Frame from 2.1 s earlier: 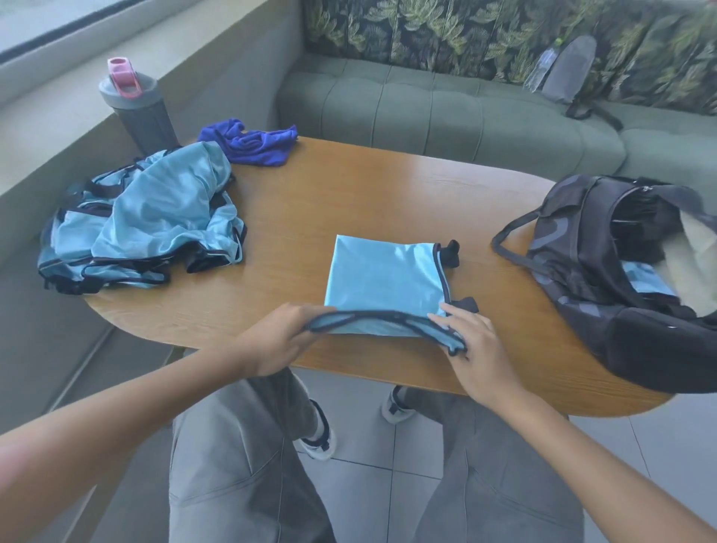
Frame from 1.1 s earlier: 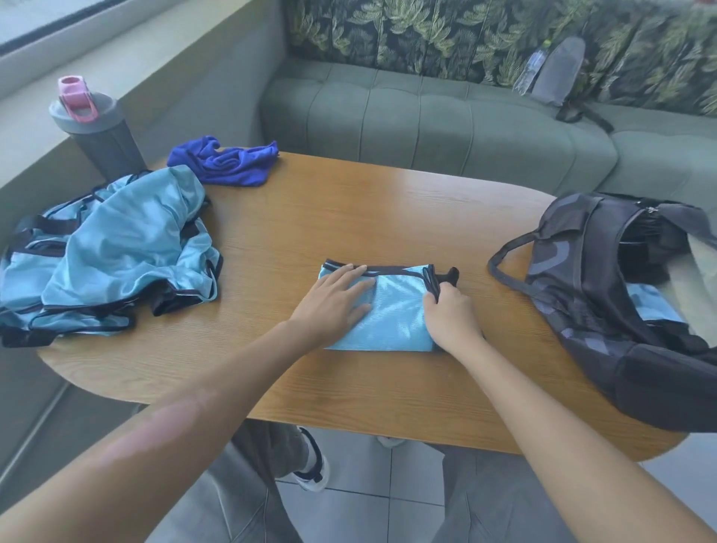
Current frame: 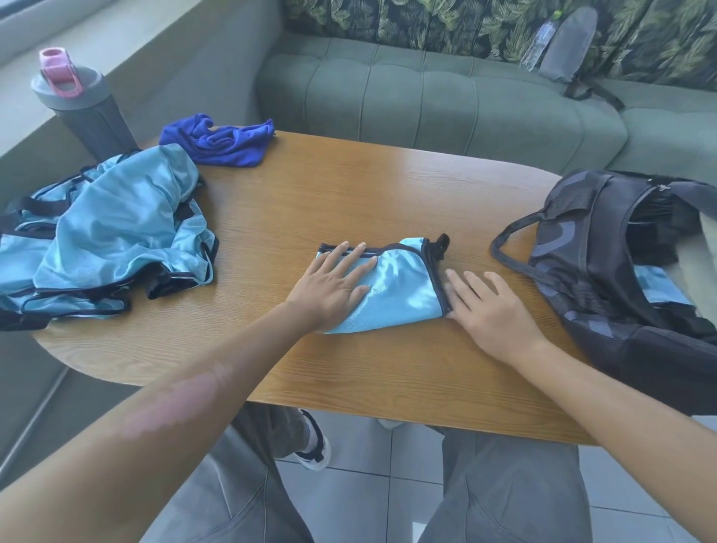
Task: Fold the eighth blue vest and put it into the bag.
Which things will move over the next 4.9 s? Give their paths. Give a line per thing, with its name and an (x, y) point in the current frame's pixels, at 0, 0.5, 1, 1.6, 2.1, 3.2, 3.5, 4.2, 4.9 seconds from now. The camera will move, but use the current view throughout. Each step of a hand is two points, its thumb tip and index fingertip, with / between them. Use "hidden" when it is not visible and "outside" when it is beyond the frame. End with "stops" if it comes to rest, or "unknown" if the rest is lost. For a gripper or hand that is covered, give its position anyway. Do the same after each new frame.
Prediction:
light blue vest with black trim: (383, 288) (383, 287) (389, 304) (394, 301) (382, 291) (365, 307) (361, 344) (366, 324) (363, 309)
left hand: (367, 283)/(372, 254) (365, 286)/(356, 256) (364, 326)/(347, 294) (382, 310)/(391, 273) (374, 300)/(370, 261) (334, 357)/(354, 310) (325, 426)/(348, 352) (327, 304)/(314, 321) (326, 287)/(338, 262)
right hand: (451, 305)/(456, 277) (457, 328)/(456, 305) (428, 319)/(423, 296) (379, 370)/(393, 366) (414, 372)/(442, 346) (397, 357)/(395, 305) (391, 429)/(394, 346) (397, 313)/(407, 328) (392, 278)/(411, 278)

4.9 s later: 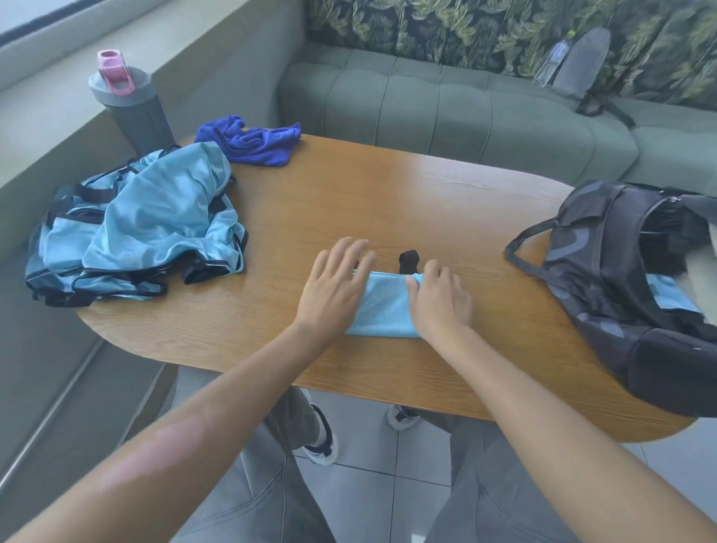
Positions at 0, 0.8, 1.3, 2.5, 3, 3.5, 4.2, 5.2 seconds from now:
light blue vest with black trim: (384, 303) (385, 295) (397, 294) (647, 291) (654, 280) (631, 284) stops
left hand: (350, 280)/(363, 258) (380, 319)/(385, 287) (419, 276)/(422, 288) (659, 293)/(637, 261) unknown
right hand: (412, 275)/(430, 276) (406, 279)/(413, 289) (447, 261)/(461, 229) outside (714, 277)/(694, 273) (691, 292)/(657, 276) (646, 293)/(634, 270) (623, 325)/(613, 284)

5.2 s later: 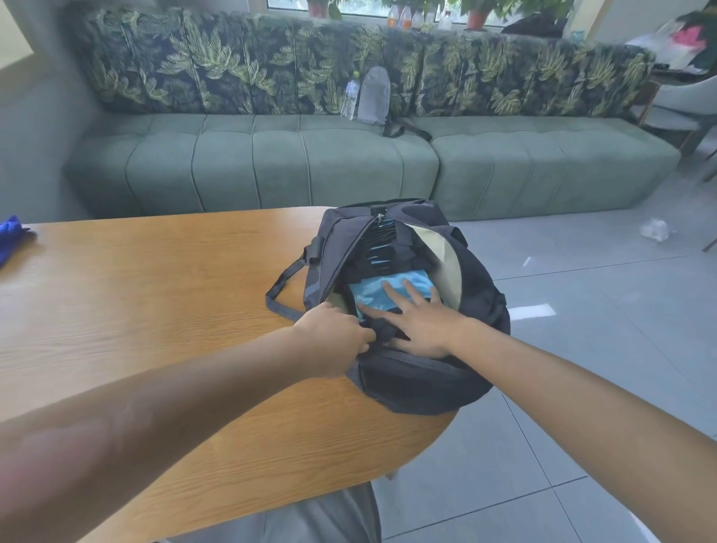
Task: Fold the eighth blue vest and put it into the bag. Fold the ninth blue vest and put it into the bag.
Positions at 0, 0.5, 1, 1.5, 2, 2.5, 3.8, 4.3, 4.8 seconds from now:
light blue vest with black trim: (390, 293) (412, 286) stops
light blue vest with black trim: outside outside outside outside outside outside (113, 327) (127, 305) (96, 348)
left hand: (364, 341)/(365, 336) (325, 361)/(345, 328) (59, 429)/(67, 400) outside outside outside outside outside outside
right hand: (381, 340)/(361, 304) (364, 300)/(348, 267) (190, 374)/(176, 341) (56, 408)/(62, 376) outside outside (186, 346)/(181, 330) (210, 372)/(219, 347) (175, 511)/(213, 424)

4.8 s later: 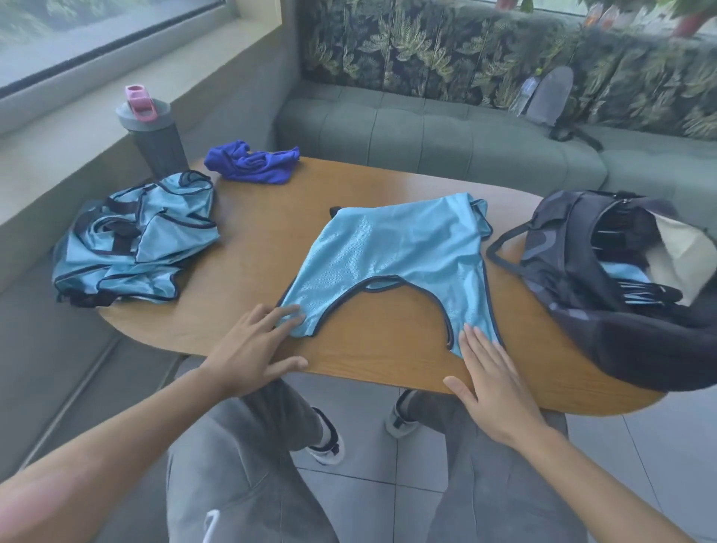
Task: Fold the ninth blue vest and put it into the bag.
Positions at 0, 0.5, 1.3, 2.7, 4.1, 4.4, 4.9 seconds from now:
light blue vest with black trim: (403, 249) (403, 293) outside (449, 394) (404, 345) (397, 330) (393, 282)
left hand: (304, 360)/(300, 318) (264, 365)/(272, 365) (268, 62)/(250, 118) (326, 167)/(327, 166) (352, 249)/(342, 227) (358, 223)/(350, 204) (362, 185)/(357, 170)
right hand: (448, 375)/(464, 329) (507, 400)/(496, 398) outside (651, 196)/(624, 196) (449, 261)/(454, 241) (439, 236)/(446, 219) (429, 195)/(435, 183)

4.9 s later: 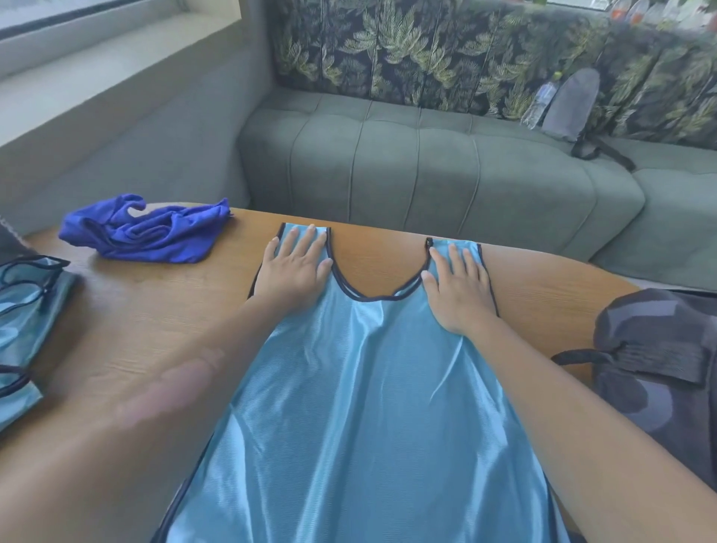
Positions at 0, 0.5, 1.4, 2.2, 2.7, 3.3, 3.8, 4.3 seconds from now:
light blue vest with black trim: (372, 420) (373, 453) (373, 453) (373, 453) (373, 453) (366, 503) outside outside
left hand: (325, 257)/(319, 231) (327, 316)/(320, 278) (277, 522)/(265, 439) outside outside outside outside outside
right hand: (428, 271)/(437, 247) (428, 314)/(442, 291) (475, 542)/(483, 466) outside outside outside outside outside

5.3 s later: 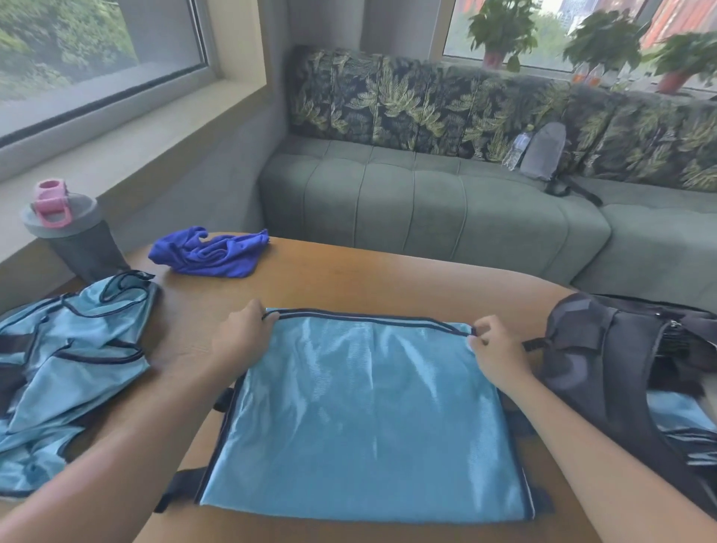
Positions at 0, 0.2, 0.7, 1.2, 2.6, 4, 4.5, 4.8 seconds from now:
light blue vest with black trim: (370, 409) (371, 409) (367, 398) (367, 398) (411, 457) (364, 414) (363, 425) (357, 444)
left hand: (272, 309)/(260, 323) (269, 313)/(258, 327) (286, 368)/(277, 350) (284, 460)/(282, 400) (85, 382)/(61, 418) (278, 416)/(291, 382) (309, 359)/(332, 334) (336, 429)/(348, 395)
right hand: (472, 334)/(474, 331) (477, 335)/(475, 330) (465, 365)/(470, 349) (472, 479)/(479, 420) outside (469, 379)/(444, 359) (480, 489)/(473, 466) outside/(460, 524)

